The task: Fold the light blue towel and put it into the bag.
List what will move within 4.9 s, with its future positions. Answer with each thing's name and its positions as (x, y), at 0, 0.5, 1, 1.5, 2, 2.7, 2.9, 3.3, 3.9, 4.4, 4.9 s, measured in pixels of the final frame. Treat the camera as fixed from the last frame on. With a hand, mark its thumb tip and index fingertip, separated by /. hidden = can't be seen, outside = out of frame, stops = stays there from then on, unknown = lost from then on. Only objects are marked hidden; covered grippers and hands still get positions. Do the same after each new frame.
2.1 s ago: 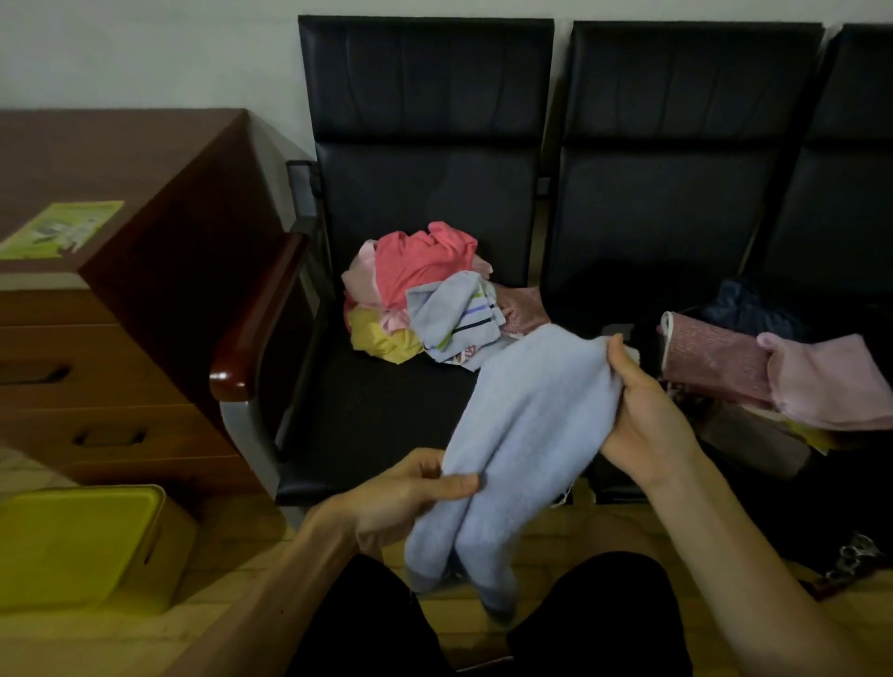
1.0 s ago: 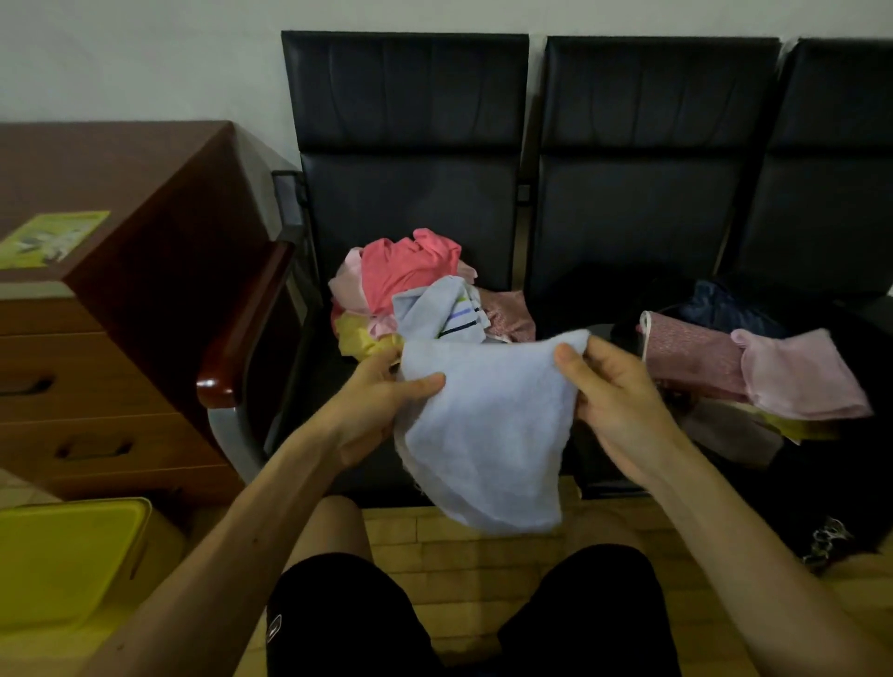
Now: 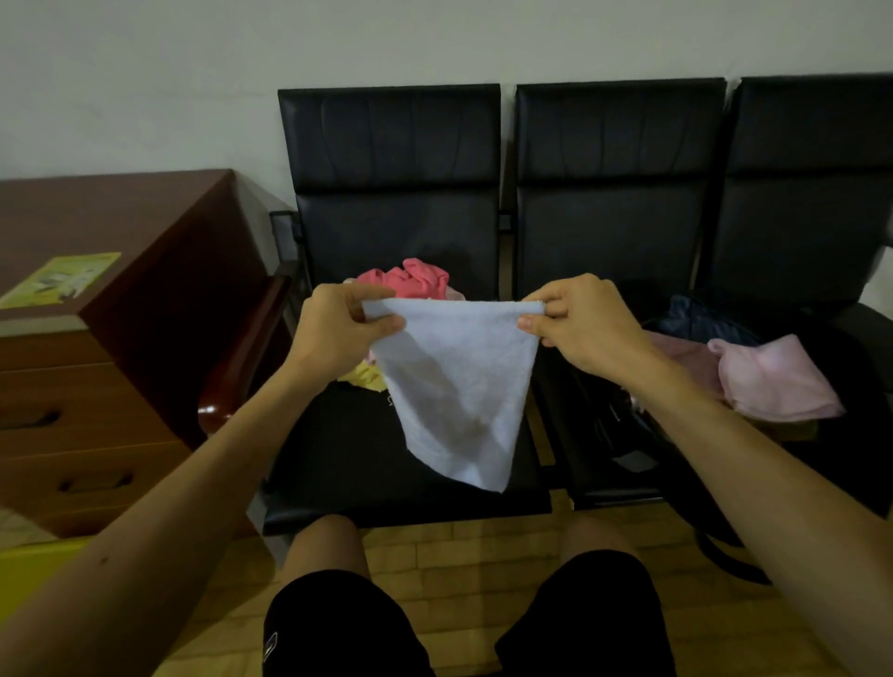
plain light blue towel: (458, 384) (470, 414) (484, 447) (481, 455) (497, 514) (507, 495) (483, 480) (458, 358) (475, 392) (539, 430) (626, 432)
left hand: (396, 315)/(388, 287) (418, 339)/(410, 324) (444, 329)/(444, 334) (445, 329)/(443, 327) (463, 437)/(475, 434) (448, 445)/(450, 449) (443, 425)/(429, 424) (402, 322)/(395, 279) (442, 347)/(419, 312) (569, 357)/(556, 348) (580, 338)/(611, 357)
right hand: (519, 318)/(518, 303) (548, 338)/(553, 346) (554, 404)/(536, 397) (505, 510)/(506, 464) (543, 449)/(510, 416) (526, 467)/(532, 439) (527, 428)/(558, 392) (492, 344)/(502, 289) (551, 347)/(560, 357) (664, 382)/(630, 395) (709, 415)/(683, 397)

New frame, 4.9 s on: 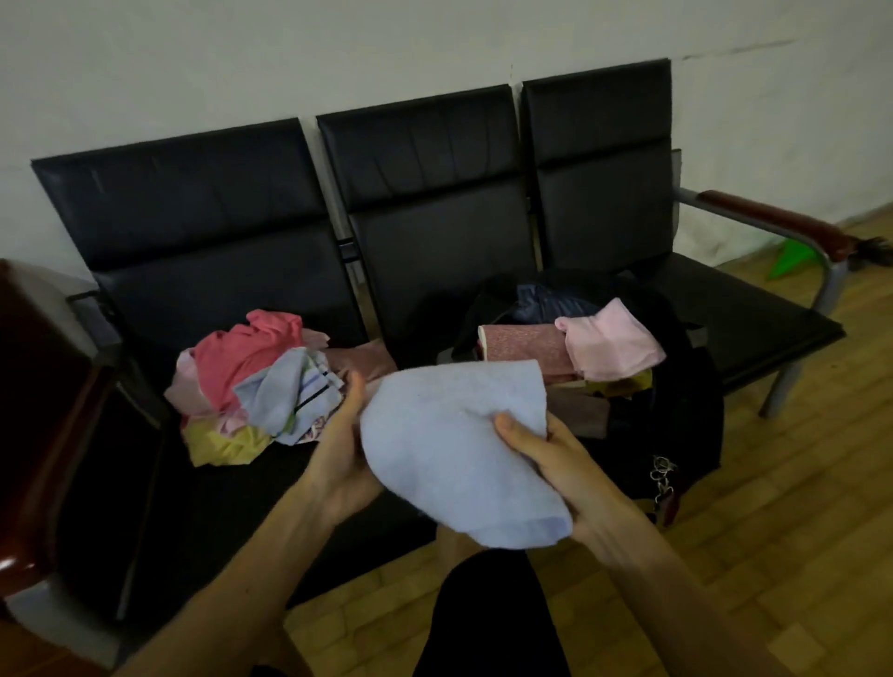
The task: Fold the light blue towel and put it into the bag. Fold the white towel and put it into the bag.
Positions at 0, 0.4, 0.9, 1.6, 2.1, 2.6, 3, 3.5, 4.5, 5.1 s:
plain light blue towel: (460, 447) (535, 455) (531, 354) stops
white towel with colored stripes: (289, 395) (289, 395) (289, 395) (289, 395) (289, 395) (288, 388) (241, 360) (81, 339) (201, 355) (263, 442)
left hand: (370, 375)/(414, 382) (521, 437)/(513, 432) (512, 331)/(497, 318) (424, 350)/(423, 341) (279, 406)/(277, 414) (331, 412)/(321, 397) (202, 300)/(209, 283) outside (94, 323)/(102, 301) outside/(7, 338)
right hand: (497, 420)/(488, 402) (562, 381)/(549, 391) (558, 316)/(563, 318) (492, 341)/(497, 335) (322, 397)/(321, 400) (324, 399)/(327, 407) (213, 273)/(225, 287) outside outside (344, 225)/(342, 259)

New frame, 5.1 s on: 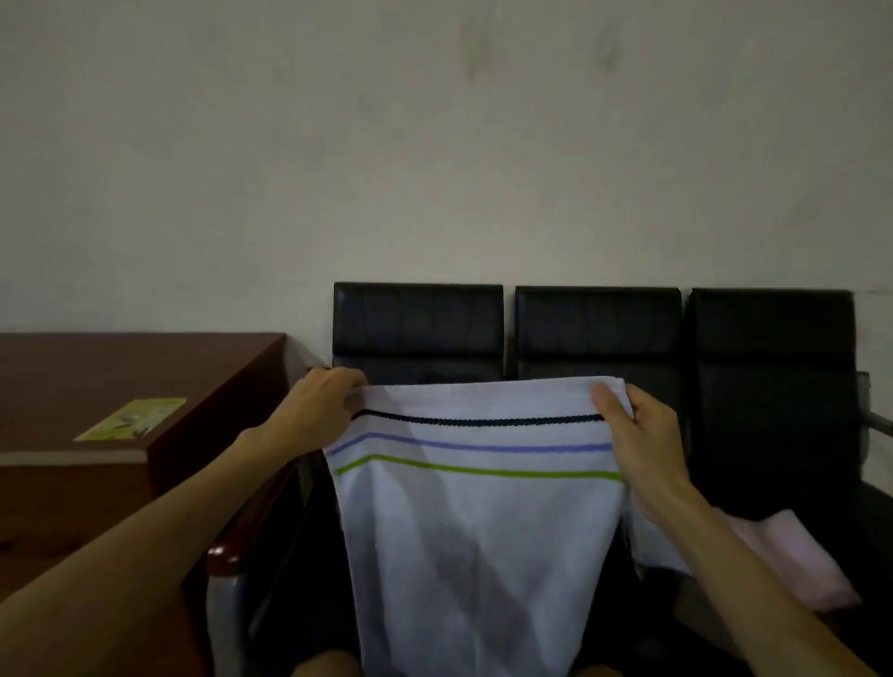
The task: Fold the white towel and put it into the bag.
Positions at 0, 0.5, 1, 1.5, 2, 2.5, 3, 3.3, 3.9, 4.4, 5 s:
white towel with colored stripes: (477, 523) (471, 653) outside outside outside (438, 673) (450, 652) (461, 599) (459, 605) (468, 619) (451, 652)
left hand: (361, 392)/(362, 398) (371, 558)/(363, 577) (372, 617)/(376, 628) (443, 629)/(448, 627) (448, 621)/(460, 625) (455, 630)/(457, 608) (442, 586)/(461, 583) (405, 541)/(414, 548) (400, 539)/(412, 534) (424, 537)/(435, 541) (395, 542)/(410, 553)
right hand: (595, 387)/(584, 407) (604, 550)/(594, 561) (565, 610)/(554, 617) (473, 629)/(467, 637) (457, 626)/(448, 648) (473, 609)/(445, 640) (490, 636)/(485, 605) (492, 545)/(489, 536) (515, 531)/(503, 529) (530, 544)/(517, 552) (496, 641)/(478, 632)

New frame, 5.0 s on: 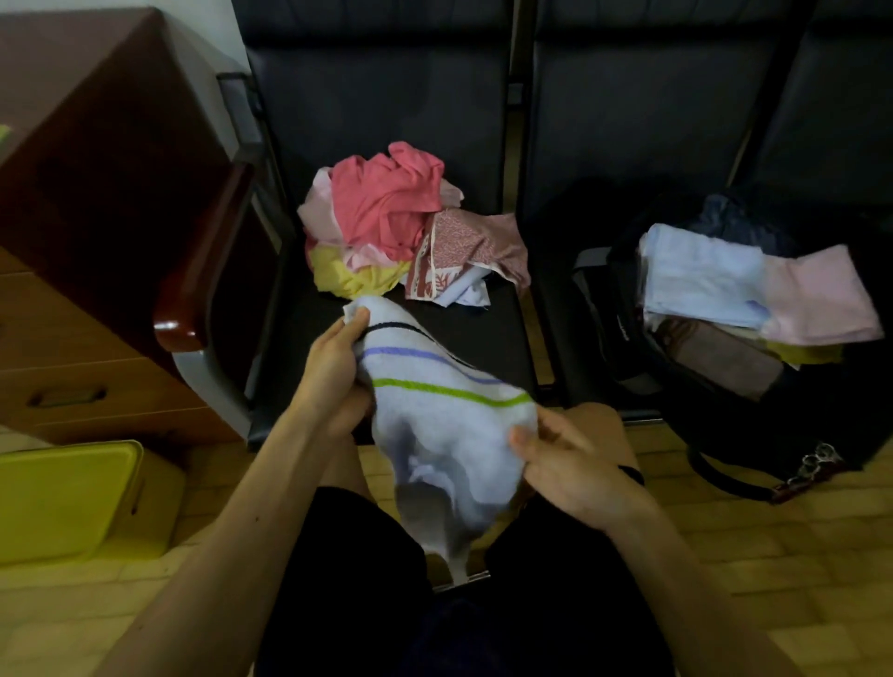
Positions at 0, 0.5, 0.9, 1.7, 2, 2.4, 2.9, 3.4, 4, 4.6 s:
white towel with colored stripes: (446, 426) (461, 362) (475, 369) (412, 414) (441, 408) (452, 375) (425, 313) (448, 348) (458, 380) (444, 422)
left hand: (370, 313)/(391, 321) (327, 341)/(384, 471) (448, 427)/(457, 446) (369, 321)/(419, 332) (382, 352)/(404, 331) (419, 317)/(396, 283) (353, 231)/(350, 192) (370, 261)/(366, 229) (391, 313)/(388, 310) (398, 266)/(418, 289)
right hand: (504, 434)/(479, 413) (534, 267)/(500, 261) (518, 272)/(478, 267) (484, 367)/(434, 385) (492, 352)/(471, 364) (509, 272)/(490, 291) (487, 250)/(537, 197) (513, 265)/(523, 248) (532, 329)/(556, 338) (454, 467)/(462, 458)

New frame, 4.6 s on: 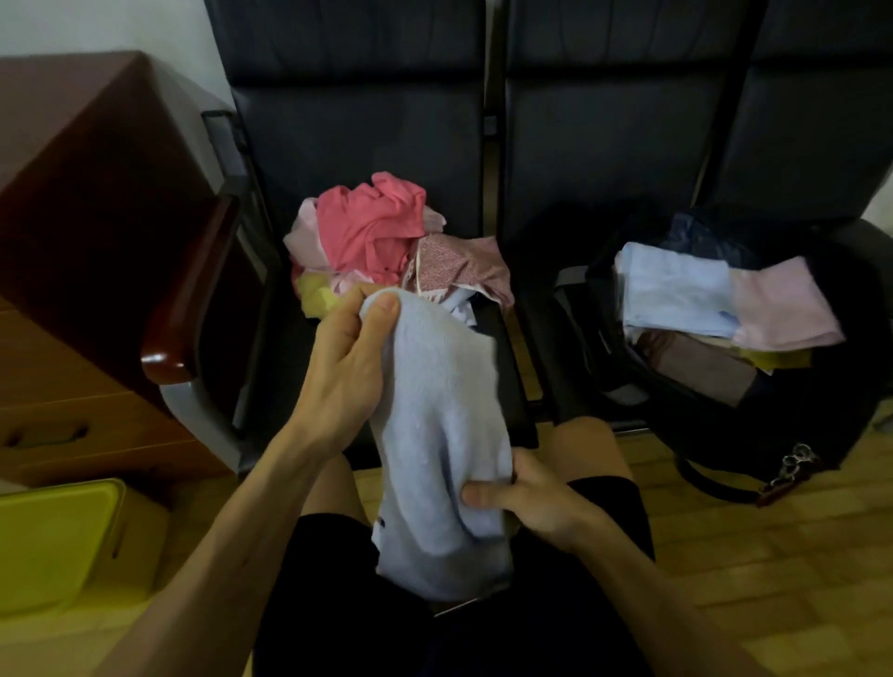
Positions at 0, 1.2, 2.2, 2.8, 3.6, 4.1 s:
white towel with colored stripes: (440, 440) (465, 481) (417, 341) (440, 338) (494, 384) (541, 385)
left hand: (391, 291)/(410, 312) (436, 461)/(437, 455) (355, 293)/(320, 250) (374, 302)/(359, 268) (468, 321)/(428, 307) (414, 264)/(477, 272)
right hand: (451, 483)/(458, 475) (484, 413)/(473, 415) (467, 318)/(464, 253) (501, 287)/(509, 275) (533, 375)/(554, 338) (603, 376)/(587, 323)

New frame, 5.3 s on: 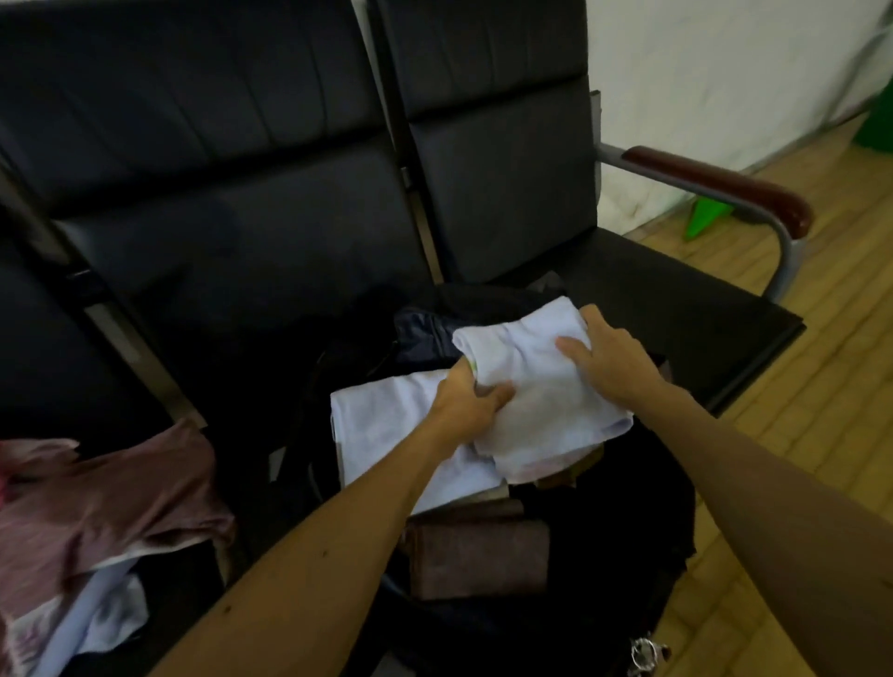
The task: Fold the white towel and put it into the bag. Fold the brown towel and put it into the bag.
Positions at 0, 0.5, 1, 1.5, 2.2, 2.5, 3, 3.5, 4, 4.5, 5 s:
white towel with colored stripes: (541, 388) (523, 401) (501, 409) stops
brown leaf-patterned towel: (112, 510) (112, 510) (112, 510) (94, 523) outside hidden hidden hidden hidden hidden hidden
left hand: (510, 382)/(484, 351) (457, 391)/(440, 371) outside (14, 640)/(26, 639) outside unknown
right hand: (558, 333)/(578, 312) (539, 358)/(548, 323) outside (13, 641)/(28, 638) outside unknown

